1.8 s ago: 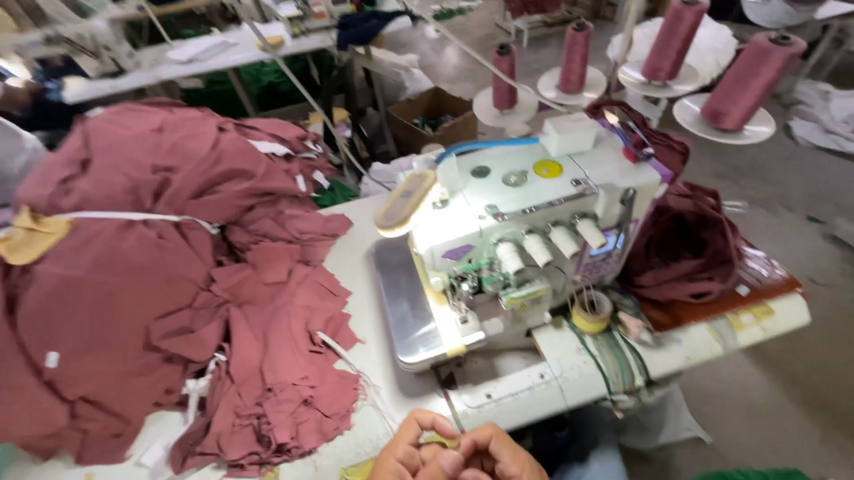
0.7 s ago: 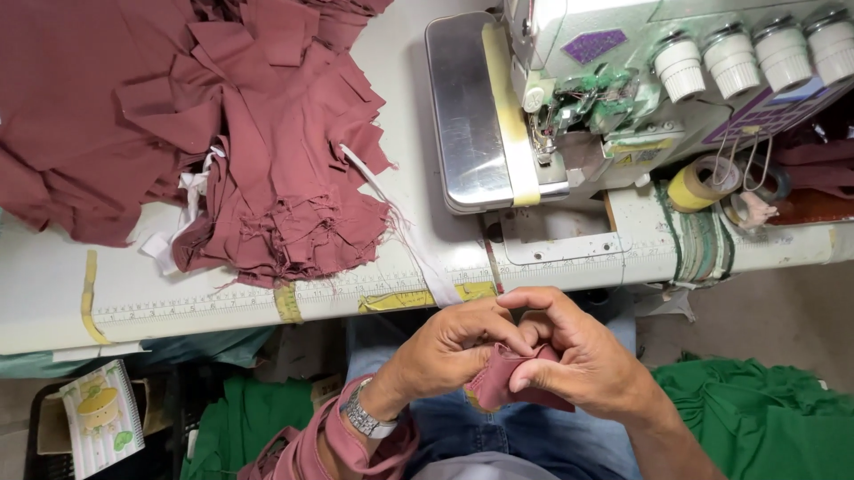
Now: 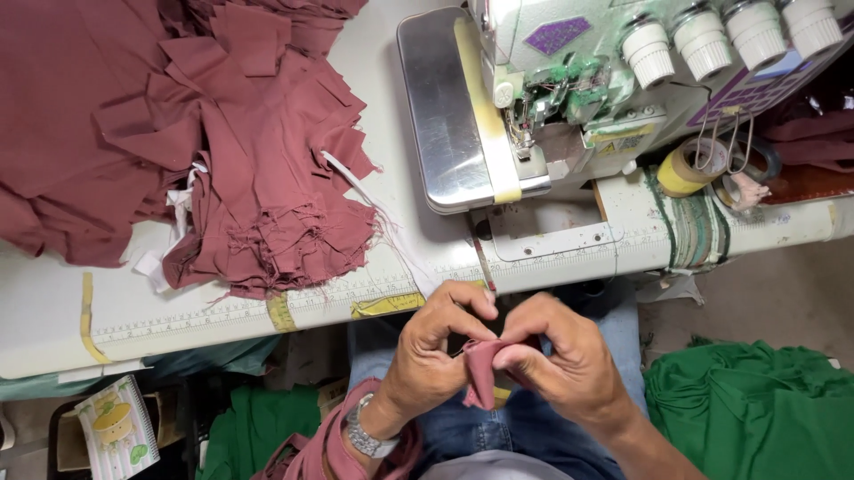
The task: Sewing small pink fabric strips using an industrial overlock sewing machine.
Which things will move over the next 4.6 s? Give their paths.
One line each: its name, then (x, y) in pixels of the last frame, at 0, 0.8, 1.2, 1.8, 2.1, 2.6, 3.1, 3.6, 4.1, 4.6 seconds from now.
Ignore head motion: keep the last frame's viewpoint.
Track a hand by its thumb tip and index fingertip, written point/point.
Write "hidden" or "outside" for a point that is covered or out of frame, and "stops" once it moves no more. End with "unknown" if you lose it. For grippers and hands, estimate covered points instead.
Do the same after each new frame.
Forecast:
pink fabric strip loop: (486, 369) (504, 346) (494, 347) (501, 354) (492, 315) (520, 208) (524, 229) (526, 223) (529, 226) (526, 215)
left hand: (502, 358)/(489, 344) (471, 330)/(465, 338) (475, 332)/(439, 339) (483, 326)/(467, 332) (488, 237)/(478, 210) (489, 116)/(476, 81) (488, 197)/(527, 189) (485, 199)/(543, 173) (477, 205)/(535, 172) (472, 209)/(532, 176)
right hand: (498, 352)/(506, 349) (531, 343)/(520, 314) (528, 350)/(517, 347) (528, 350)/(545, 365) (547, 291)/(517, 279) (562, 212)/(560, 197) (541, 250)/(525, 242) (515, 256)/(506, 252) (523, 253)/(510, 249) (526, 230)/(513, 231)

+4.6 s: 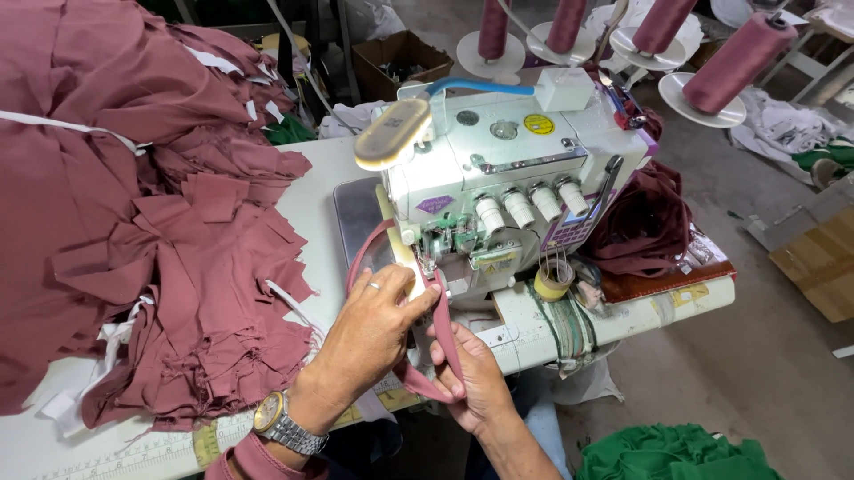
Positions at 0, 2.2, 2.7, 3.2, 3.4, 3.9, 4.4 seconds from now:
left hand: (395, 315)/(436, 287) (207, 415)/(235, 406) (194, 301)/(209, 299) (386, 396)/(395, 391) (410, 410)/(410, 408) (391, 403)/(391, 403) (406, 416)/(389, 415)

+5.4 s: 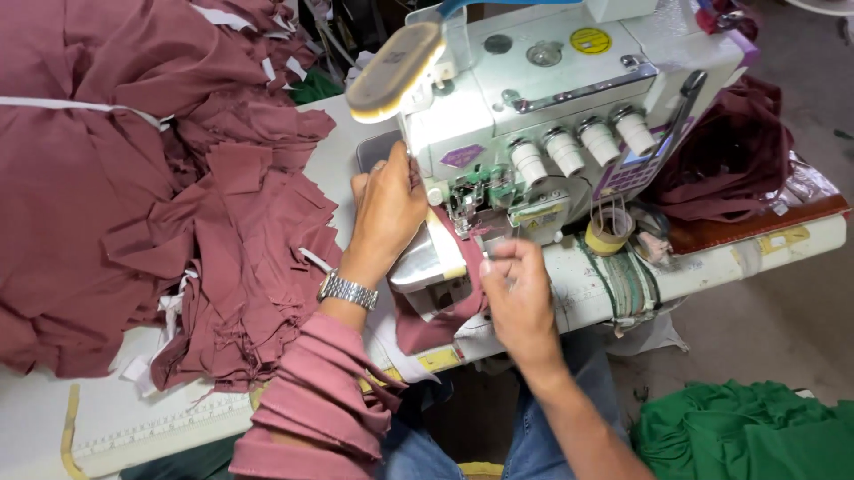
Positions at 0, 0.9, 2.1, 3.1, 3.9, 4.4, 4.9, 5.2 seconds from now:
pink fabric strip loop: (467, 273) (474, 295) (470, 280) (457, 283) (517, 391) hidden hidden hidden
left hand: (422, 184)/(414, 178) (440, 278)/(470, 250) (440, 276)/(467, 262) (405, 218)/(396, 202) (469, 356)/(459, 375) (173, 278)/(184, 277) (410, 367)/(420, 357) (436, 384)/(441, 393)
right hand: (489, 266)/(494, 254) (478, 333)/(467, 330) (467, 279)/(459, 294) (456, 305)/(437, 309) (600, 337)/(584, 359) (503, 390)/(488, 388) (447, 368)/(445, 376) (448, 383)/(440, 355)

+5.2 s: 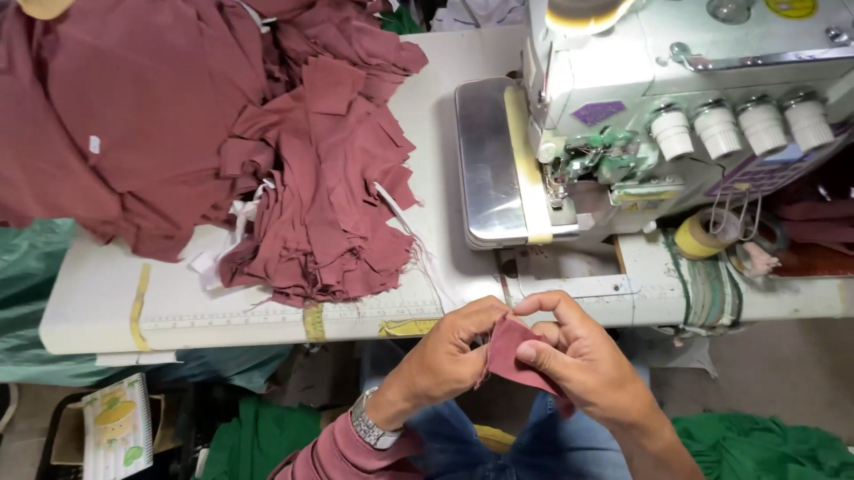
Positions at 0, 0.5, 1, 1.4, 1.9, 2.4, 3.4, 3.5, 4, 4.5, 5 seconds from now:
pink fabric strip loop: (515, 357) (520, 355) (531, 364) (521, 348) (549, 240) (560, 256) (558, 262) (559, 261) (555, 252) (560, 263) (555, 249)
left hand: (516, 341)/(520, 351) (478, 331)/(488, 329) (503, 349)/(493, 344) (508, 321)/(481, 319) (528, 160)/(523, 141) (537, 226)/(561, 214) (529, 231)/(571, 217) (523, 230)/(570, 217) (521, 238)/(560, 223) (523, 237)/(565, 222) (517, 204)/(539, 177)
right hand: (520, 344)/(512, 316) (536, 341)/(536, 336) (550, 357)/(565, 343) (547, 344)/(550, 346) (587, 241)/(572, 221) (556, 287)/(544, 284) (554, 294)/(534, 291) (553, 294)/(533, 292) (552, 268)/(539, 265) (570, 289)/(537, 282) (551, 287)/(533, 286)

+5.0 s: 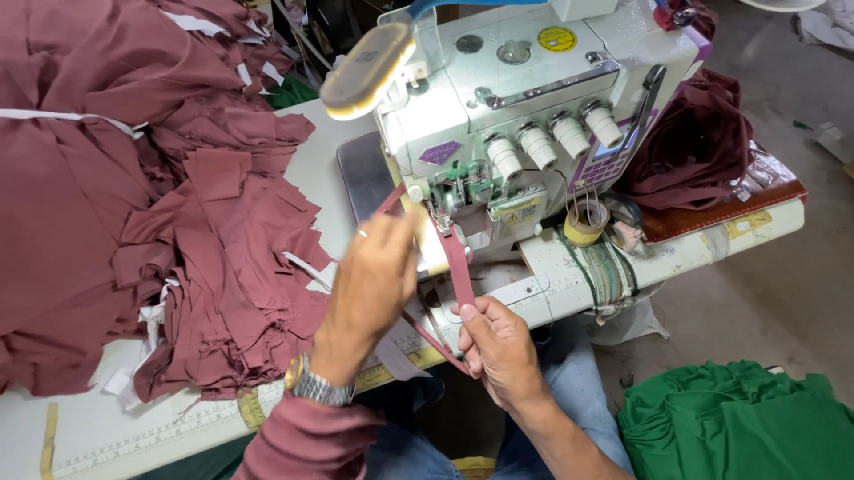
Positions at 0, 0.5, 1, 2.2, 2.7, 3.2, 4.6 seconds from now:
pink fabric strip loop: (456, 273) (408, 280) (468, 404) hidden hidden hidden hidden
pink fabric strip loop: hidden hidden hidden (429, 433) (442, 369) (444, 388) (445, 352)
left hand: (409, 243)/(420, 215) (310, 261)/(315, 269) outside/(512, 440) (404, 382)/(414, 373) (420, 373)/(429, 370) (437, 372)/(444, 358) (434, 344)/(409, 336)
right hand: (465, 308)/(452, 311) (430, 303)/(419, 320) (570, 369)/(539, 378) (444, 372)/(439, 375) (442, 381)/(455, 373) (451, 378)/(462, 369) (463, 400)/(480, 346)

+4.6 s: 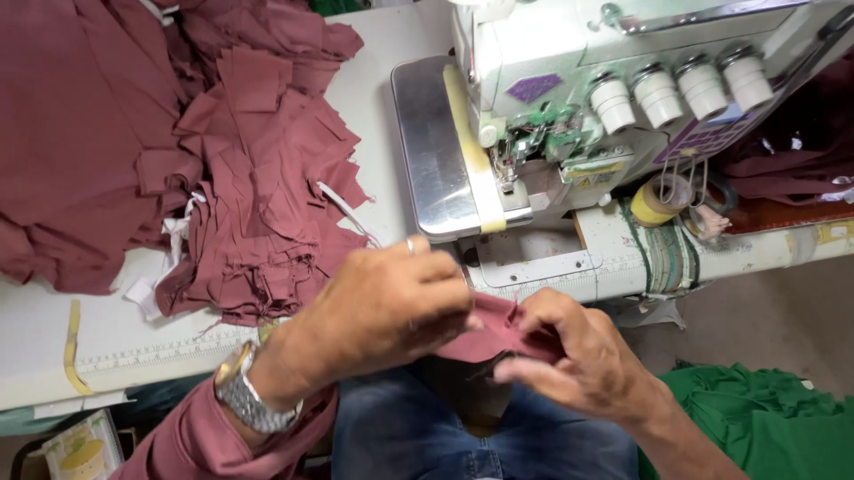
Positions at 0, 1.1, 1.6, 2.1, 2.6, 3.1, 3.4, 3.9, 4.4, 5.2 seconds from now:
pink fabric strip loop: (488, 331) (516, 260) (509, 267) (511, 257) (510, 248) (518, 248) (515, 246) (462, 206) (585, 365) hidden
left hand: (482, 323)/(453, 308) (479, 226)/(520, 202) (470, 224)/(514, 198) (473, 230)/(512, 201) (473, 235)/(510, 205) (470, 240)/(514, 210) (476, 218)/(503, 191) (375, 161)/(370, 173) (387, 417)/(385, 401) (223, 139)/(234, 159)
right hand: (496, 381)/(526, 329) (522, 288)/(508, 287) (515, 291)/(499, 289) (517, 287)/(500, 286) (512, 276)/(498, 270) (523, 280)/(502, 274) (518, 289)/(498, 289) (479, 237)/(456, 249) (636, 314)/(616, 339) (496, 362)/(478, 345)

